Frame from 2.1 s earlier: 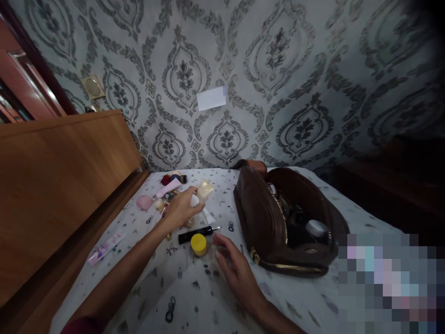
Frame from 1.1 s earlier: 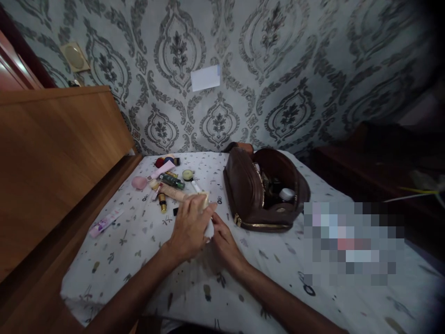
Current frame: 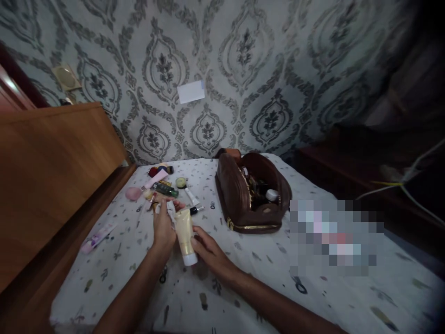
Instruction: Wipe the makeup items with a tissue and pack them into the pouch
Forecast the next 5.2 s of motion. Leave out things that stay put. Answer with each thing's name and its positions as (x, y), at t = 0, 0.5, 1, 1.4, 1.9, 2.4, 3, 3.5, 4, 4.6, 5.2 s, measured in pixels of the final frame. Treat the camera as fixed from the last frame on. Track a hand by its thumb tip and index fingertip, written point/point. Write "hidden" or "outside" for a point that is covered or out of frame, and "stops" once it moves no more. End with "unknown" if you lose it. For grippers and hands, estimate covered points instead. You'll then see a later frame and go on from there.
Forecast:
cream tube with white cap: (185, 236) (187, 233) (191, 224) (195, 218) (202, 228) (202, 232) (204, 227) (185, 266) (179, 257) (191, 263) (189, 262)
white tissue: (170, 211) (171, 218) (207, 239) (201, 244) (196, 242) (191, 237) (207, 259) (171, 276) (204, 264) (179, 247) (172, 249)
left hand: (166, 194)/(170, 201) (172, 208)/(173, 210) (193, 231)/(194, 233) (189, 227)/(190, 228) (190, 224)/(194, 220) (182, 221)/(184, 217) (197, 240)/(197, 227) (167, 260)/(169, 257) (198, 274)/(209, 261) (178, 260)/(186, 247) (173, 261)/(183, 246)

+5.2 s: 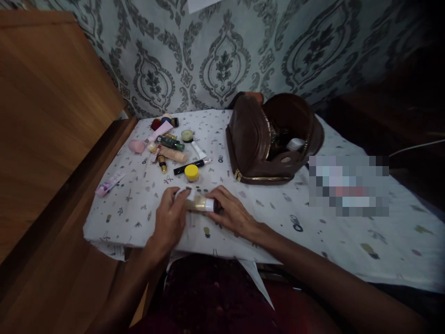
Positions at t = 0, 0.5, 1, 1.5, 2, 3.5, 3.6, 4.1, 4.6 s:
cream tube with white cap: (197, 204) (196, 201) (195, 200) (191, 196) (195, 193) (194, 191) (196, 189) (207, 189) (279, 200)
white tissue: (181, 193) (169, 190) (195, 200) (209, 207) (193, 201) (196, 214) (194, 211) hidden hidden
left hand: (183, 202)/(192, 191) (173, 199)/(181, 186) (189, 209)/(199, 195) (197, 215)/(209, 199) (188, 211)/(195, 194) (195, 189)/(197, 191) (196, 187)/(194, 183) (217, 197)/(212, 186) (281, 218)/(300, 200)
right hand: (210, 211)/(204, 201) (206, 209)/(203, 199) (209, 209)/(203, 200) (211, 208)/(203, 195) (209, 198)/(208, 198) (216, 203)/(205, 209) (215, 204)/(206, 205) (215, 211)/(216, 196) (309, 183)/(300, 181)

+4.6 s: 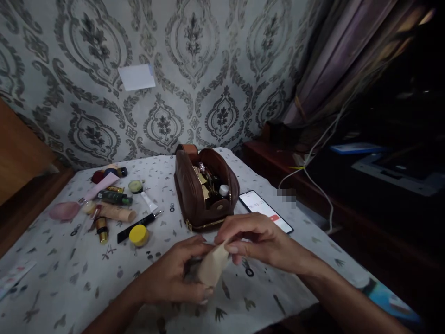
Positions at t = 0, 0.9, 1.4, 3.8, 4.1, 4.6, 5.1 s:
cream tube with white cap: (213, 265) (215, 188) (218, 198) (213, 192) stops
left hand: (216, 292)/(229, 259) (208, 227)/(216, 210) (210, 228)/(216, 210) (193, 225)/(208, 206) (193, 224)/(208, 207) (197, 224)/(210, 205) (171, 255)/(181, 238)
right hand: (225, 247)/(219, 246) (219, 176)/(218, 178) (216, 200)/(218, 201) unknown

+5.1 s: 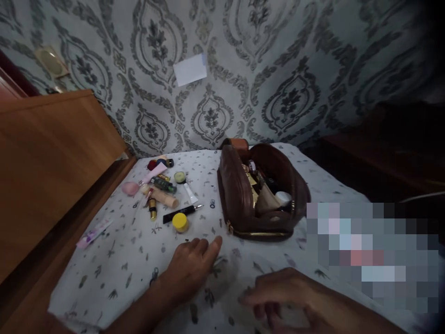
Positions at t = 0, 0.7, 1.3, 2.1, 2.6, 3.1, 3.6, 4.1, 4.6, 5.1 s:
white tissue: hidden (146, 209) (143, 194) (159, 227) (156, 230) (143, 234) (152, 237) (151, 229) (168, 222) (152, 213)
small jar with yellow lid: (180, 222) (180, 222) (176, 224) (159, 235) stops
small pink lip gloss: (145, 199) hidden hidden (173, 234) (174, 234) (169, 243) (169, 247) (172, 234) (181, 225) (181, 226)
long black makeup pen: (180, 213) (180, 213) (180, 213) (180, 213) (180, 213) (180, 213) (180, 213) (180, 213) (180, 213) (163, 211)
left hand: (209, 253)/(220, 239) (143, 220)/(144, 221) (145, 202)/(144, 198) (162, 235)/(171, 225) (156, 237)/(165, 237) (149, 233)/(152, 245) (155, 239)/(153, 249) (153, 225)/(158, 231) (164, 230)/(167, 217) (142, 217)/(149, 210)
right hand: outside/(250, 308) (186, 234)/(180, 215) (182, 233)/(177, 212) (165, 241)/(169, 233) (165, 248)/(170, 236) (165, 257)/(166, 250) (159, 269)/(160, 256) (162, 257)/(164, 240) (170, 244)/(176, 233) (171, 242)/(176, 234)

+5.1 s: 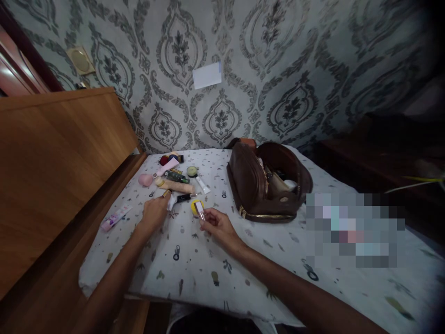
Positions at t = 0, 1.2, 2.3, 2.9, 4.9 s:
white tissue: (172, 200) (187, 185) (193, 212) (198, 220) (212, 230)
small pink lip gloss: (200, 211) (202, 210) (201, 214) (212, 212) (238, 206)
left hand: (164, 203)/(168, 198) (187, 190)/(194, 180) (201, 210)/(203, 212) (199, 225)/(203, 221) (207, 230)/(209, 215)
right hand: (197, 221)/(198, 216) (198, 219)/(199, 214) (199, 228)/(200, 226) (204, 214)/(202, 206) (236, 207)/(229, 212)

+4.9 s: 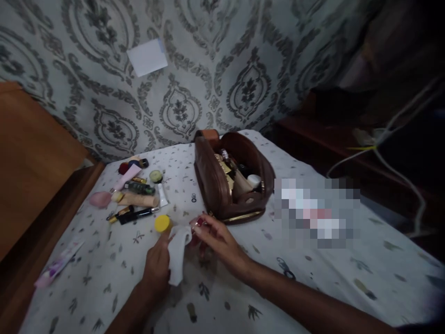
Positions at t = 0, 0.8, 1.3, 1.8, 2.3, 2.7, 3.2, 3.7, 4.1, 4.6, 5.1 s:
white tissue: (178, 251) (178, 248) (180, 251) (116, 224) (132, 220) (146, 230) (149, 221) (156, 226) (152, 233) (165, 246) (150, 240)
small jar with yellow lid: (163, 224) (163, 224) (163, 224) (163, 224) (161, 224) (167, 224) (174, 229) (179, 227) (175, 227) (179, 233) (170, 238)
small pink lip gloss: (195, 225) (192, 239) (195, 244) (180, 249) (178, 253) (178, 253) (178, 253) (178, 253) (178, 253) hidden hidden
left hand: (173, 253)/(174, 233) (168, 254)/(177, 242) (170, 254)/(178, 240) (118, 227)/(123, 222) (132, 227)/(136, 221) (149, 241)/(158, 225) (153, 230)/(171, 242) (168, 246)/(172, 234) (159, 236)/(160, 233) (165, 247)/(170, 236) (152, 234)/(153, 237)
right hand: (193, 227)/(191, 230) (186, 244)/(185, 240) (194, 245)/(190, 246) (185, 250)/(186, 249) (163, 238)/(159, 222) (161, 236)/(162, 225) (164, 240)/(170, 220) (168, 237)/(176, 221) (169, 239)/(169, 222) (175, 244)/(167, 227) (161, 252)/(165, 236)

